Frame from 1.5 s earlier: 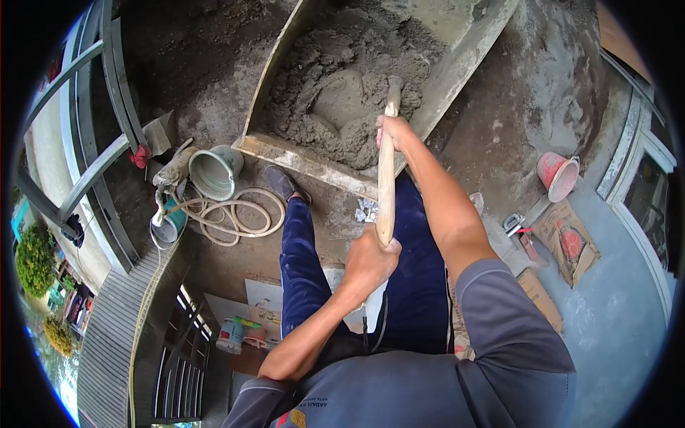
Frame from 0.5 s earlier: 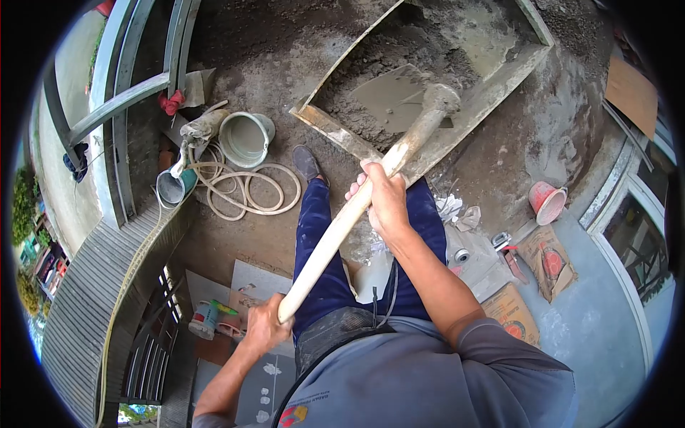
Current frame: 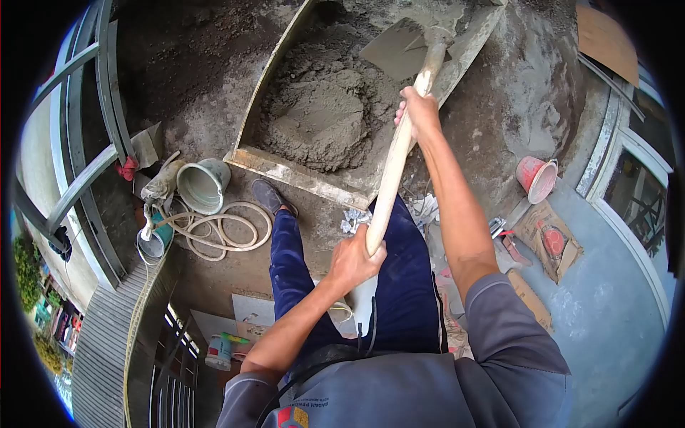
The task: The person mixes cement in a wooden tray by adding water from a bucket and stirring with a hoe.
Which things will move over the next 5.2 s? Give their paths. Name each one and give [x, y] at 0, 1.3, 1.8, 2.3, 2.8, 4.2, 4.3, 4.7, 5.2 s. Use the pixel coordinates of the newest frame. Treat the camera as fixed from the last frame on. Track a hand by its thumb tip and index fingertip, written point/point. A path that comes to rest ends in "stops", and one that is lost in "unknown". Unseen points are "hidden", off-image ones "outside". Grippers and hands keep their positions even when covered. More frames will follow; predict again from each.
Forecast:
hoe with wooden handle: [405, 131] [317, 219] [302, 233] [432, 120] [336, 176] [415, 107] [412, 109] [364, 176] [379, 181]
left hand: [380, 246]/[365, 238] [260, 324]/[256, 314] [265, 357]/[259, 348] [404, 245]/[389, 235] [338, 277]/[323, 269] [419, 205]/[407, 204] [417, 193]/[407, 193] [369, 258]/[362, 256] [401, 271]/[383, 269]
right hand: [401, 91]/[403, 97] [323, 184]/[326, 187] [295, 192]/[297, 198] [428, 76]/[425, 79] [328, 132]/[331, 135] [406, 68]/[406, 73] [403, 69]/[405, 74] [358, 146]/[359, 150] [362, 142]/[366, 144]

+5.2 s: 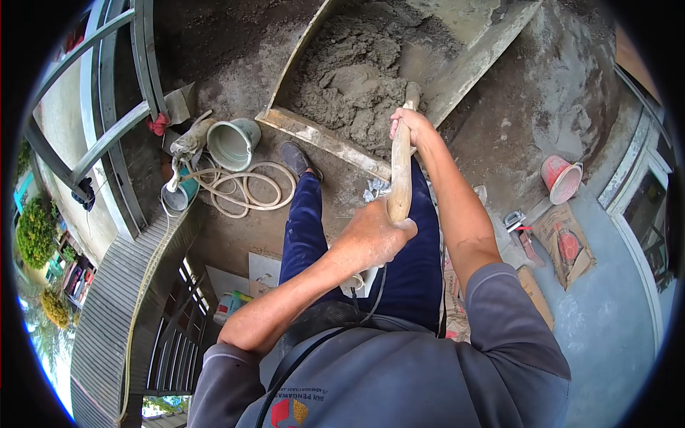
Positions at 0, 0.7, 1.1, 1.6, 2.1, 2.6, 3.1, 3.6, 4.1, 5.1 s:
hoe with wooden handle: [401, 148] [327, 173] [333, 148] [457, 60] [340, 142] [323, 179] [416, 126] [455, 84] [453, 73] [453, 73]
left hand: [410, 228]/[395, 226] [263, 255]/[258, 250] [287, 253]/[281, 248] [403, 163]/[388, 150] [287, 249]/[280, 238] [260, 267]/[255, 260] [371, 249]/[360, 231] [492, 145]/[464, 131] [332, 208]/[323, 202] [311, 315]/[319, 311]
right hand: [390, 113]/[394, 115] [311, 160]/[312, 162] [333, 119]/[333, 125] [455, 16]/[453, 18] [336, 112]/[340, 115] [299, 156]/[302, 160] [415, 82]/[412, 86] [458, 63]/[454, 72] [525, 205]/[523, 205] [395, 236]/[402, 227]

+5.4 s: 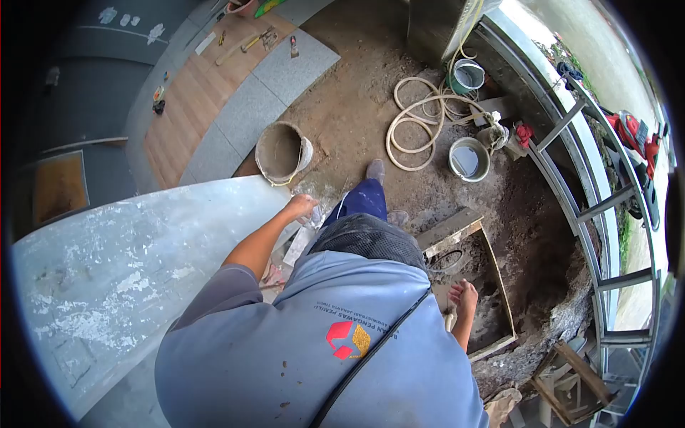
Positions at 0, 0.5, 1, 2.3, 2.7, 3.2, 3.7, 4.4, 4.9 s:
cement-stained bucket with yellow handle: [283, 153] [283, 153] [283, 153] [283, 153] [283, 153] [275, 153] [300, 164] [406, 207] [430, 204]
left hand: [318, 202]/[315, 207] [303, 197]/[305, 204] [287, 186]/[292, 192] [284, 179]/[289, 189] [278, 175]/[289, 183] [261, 151]/[264, 153] [281, 171]/[287, 166] [411, 216]/[410, 211] [440, 193]/[434, 193]
right hand: [464, 281]/[459, 281] [465, 231]/[463, 234] [466, 178]/[466, 184] [377, 60]/[386, 62] [389, 36]/[399, 37] [349, 39]/[357, 39] [321, 29]/[328, 27] [267, 63]/[270, 61] [247, 100]/[249, 95]

